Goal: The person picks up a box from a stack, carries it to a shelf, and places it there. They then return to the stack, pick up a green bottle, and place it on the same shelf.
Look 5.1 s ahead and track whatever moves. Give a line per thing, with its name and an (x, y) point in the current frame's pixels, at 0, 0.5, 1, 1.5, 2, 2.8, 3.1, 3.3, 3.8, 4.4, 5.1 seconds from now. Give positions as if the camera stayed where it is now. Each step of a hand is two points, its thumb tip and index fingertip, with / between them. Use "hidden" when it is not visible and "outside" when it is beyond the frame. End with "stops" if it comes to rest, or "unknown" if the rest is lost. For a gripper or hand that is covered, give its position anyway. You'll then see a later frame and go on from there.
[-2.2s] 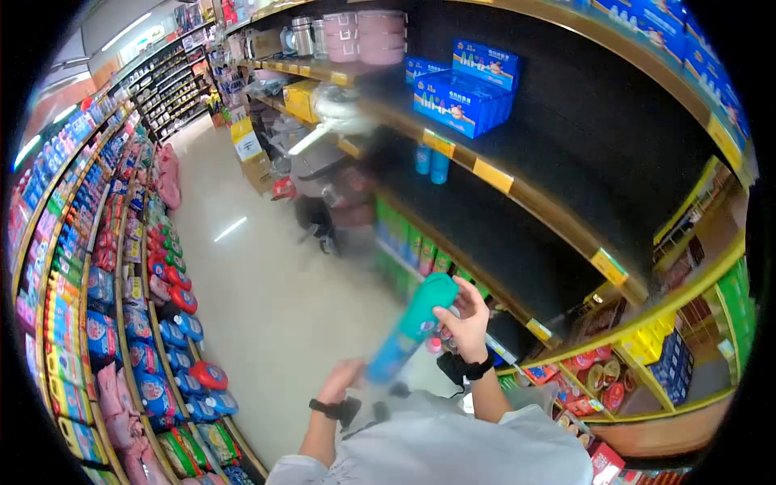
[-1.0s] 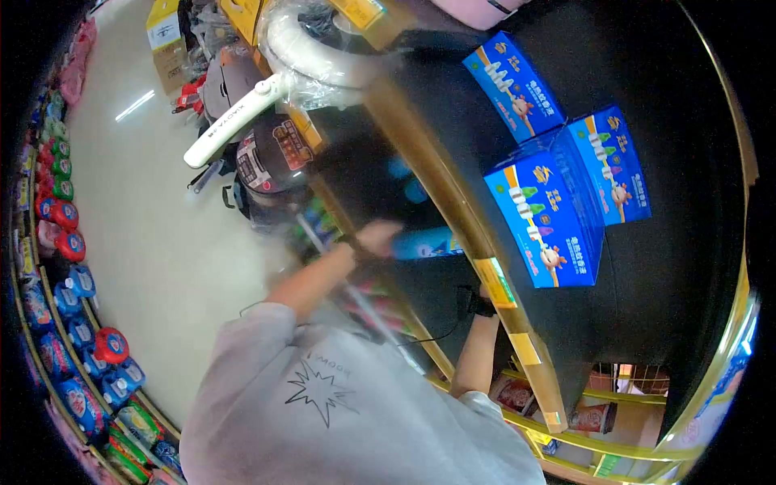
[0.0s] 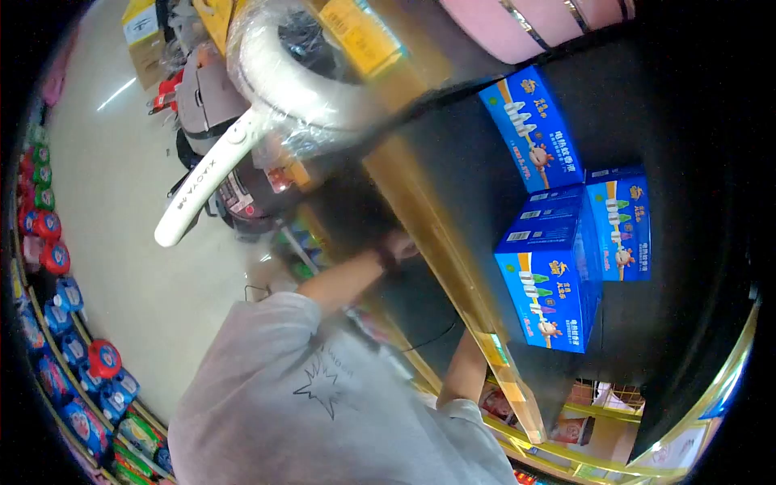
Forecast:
left hand: (420, 233)/(421, 239) (414, 237)/(417, 243) (420, 292)/(417, 296) (437, 464)/(430, 466) outside outside outside outside outside outside outside
right hand: (488, 277)/(494, 274) (472, 286)/(479, 285) (454, 400)/(459, 393) outside/(412, 482) outside outside outside outside outside outside outside

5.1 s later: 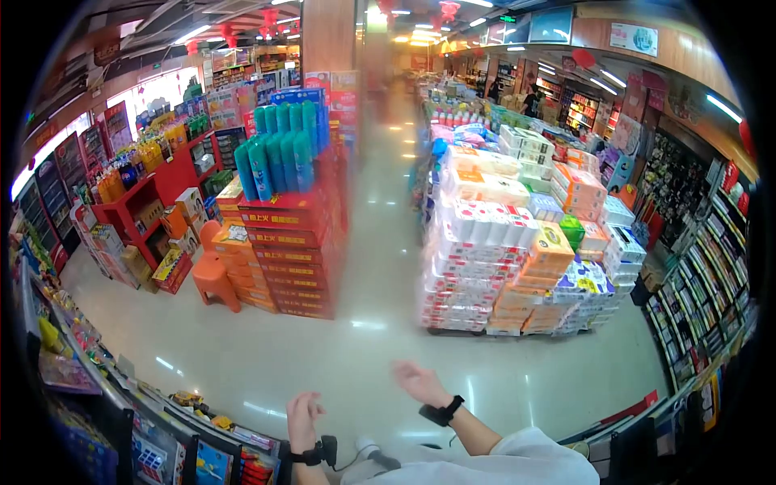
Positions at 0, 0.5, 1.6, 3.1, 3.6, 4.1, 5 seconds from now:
teal and blue spray can: (261, 170) (261, 170) (261, 170) (258, 169) (252, 184) (253, 185) (329, 264)
left hand: (307, 393)/(318, 396) (288, 332)/(296, 335) (258, 242)/(263, 240) (254, 199)/(259, 200) (256, 204)/(262, 205) (252, 200)/(259, 203) (318, 269)/(324, 277)
right hand: (398, 374)/(391, 363) (373, 311)/(369, 303) (307, 215)/(304, 210) (249, 151)/(254, 139) (233, 170)/(238, 156) (237, 174)/(242, 158) (308, 238)/(326, 229)

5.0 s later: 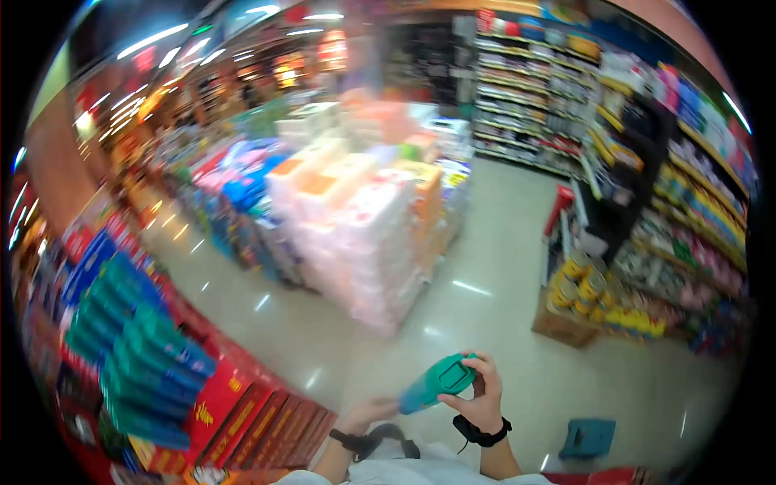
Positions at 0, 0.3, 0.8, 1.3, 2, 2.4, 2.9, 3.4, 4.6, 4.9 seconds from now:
teal and blue spray can: (434, 384) (509, 347) (588, 282) (651, 279) (694, 287) (712, 286) (725, 307) hidden hidden hidden
left hand: (396, 405)/(398, 402) (453, 368)/(449, 368) (541, 305)/(539, 307) (608, 291)/(605, 295) (662, 297)/(658, 301) (687, 295)/(684, 298) (704, 307)/(700, 309) (725, 338)/(722, 340) unknown
right hand: (439, 397)/(463, 361) (516, 353)/(541, 328) (589, 287)/(611, 270) (655, 275)/(671, 269) (697, 288)/(708, 285) (715, 286)/(723, 286) (729, 306)/(735, 309) unknown

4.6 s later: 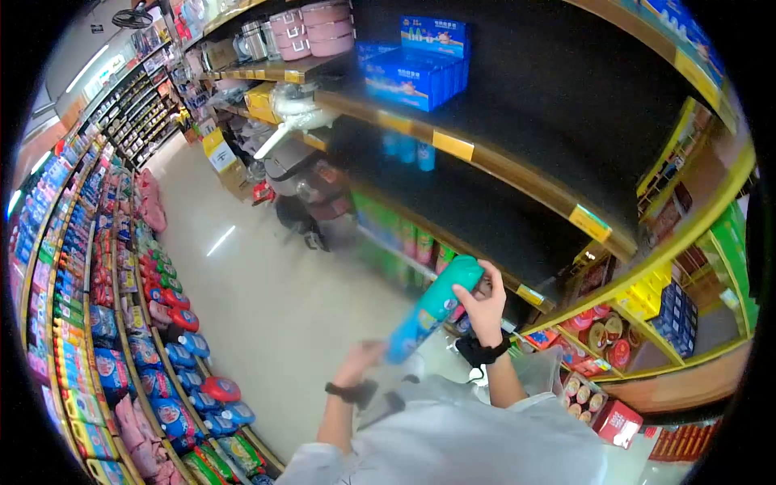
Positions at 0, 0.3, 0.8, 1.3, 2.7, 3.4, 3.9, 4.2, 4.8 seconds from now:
teal and blue spray can: (433, 310) (441, 232) (448, 184) (447, 182) hidden hidden hidden hidden hidden
left hand: (384, 350)/(384, 352) (400, 262)/(399, 269) (423, 196)/(420, 197) (447, 187)/(448, 189) (457, 242)/(457, 248) (480, 483)/(475, 483) outside outside unknown
right hand: (456, 288)/(476, 263) (464, 201)/(480, 187) (488, 175)/(495, 171) (477, 161)/(484, 157) (471, 350)/(479, 349) outside unknown

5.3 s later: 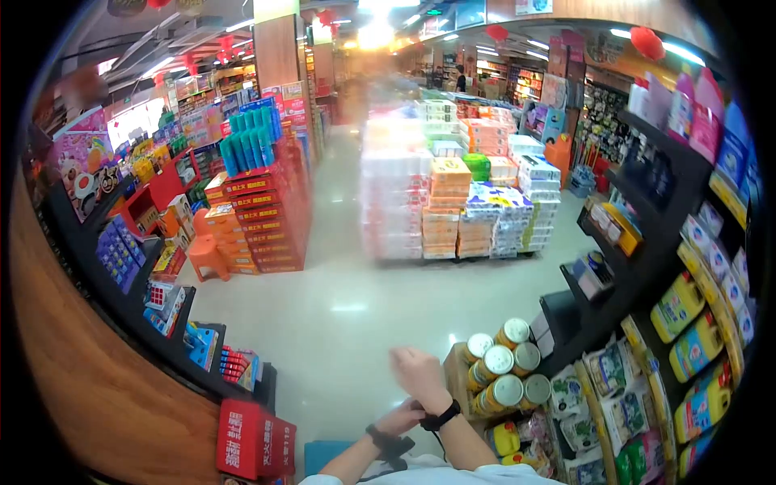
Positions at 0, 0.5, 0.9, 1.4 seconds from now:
left hand: (429, 416)/(438, 403) (298, 259)/(311, 258) (319, 209)/(325, 213) (322, 184)/(323, 186)
right hand: (395, 356)/(394, 353) (348, 311)/(347, 307) (322, 258)/(324, 265) (316, 204)/(319, 212)

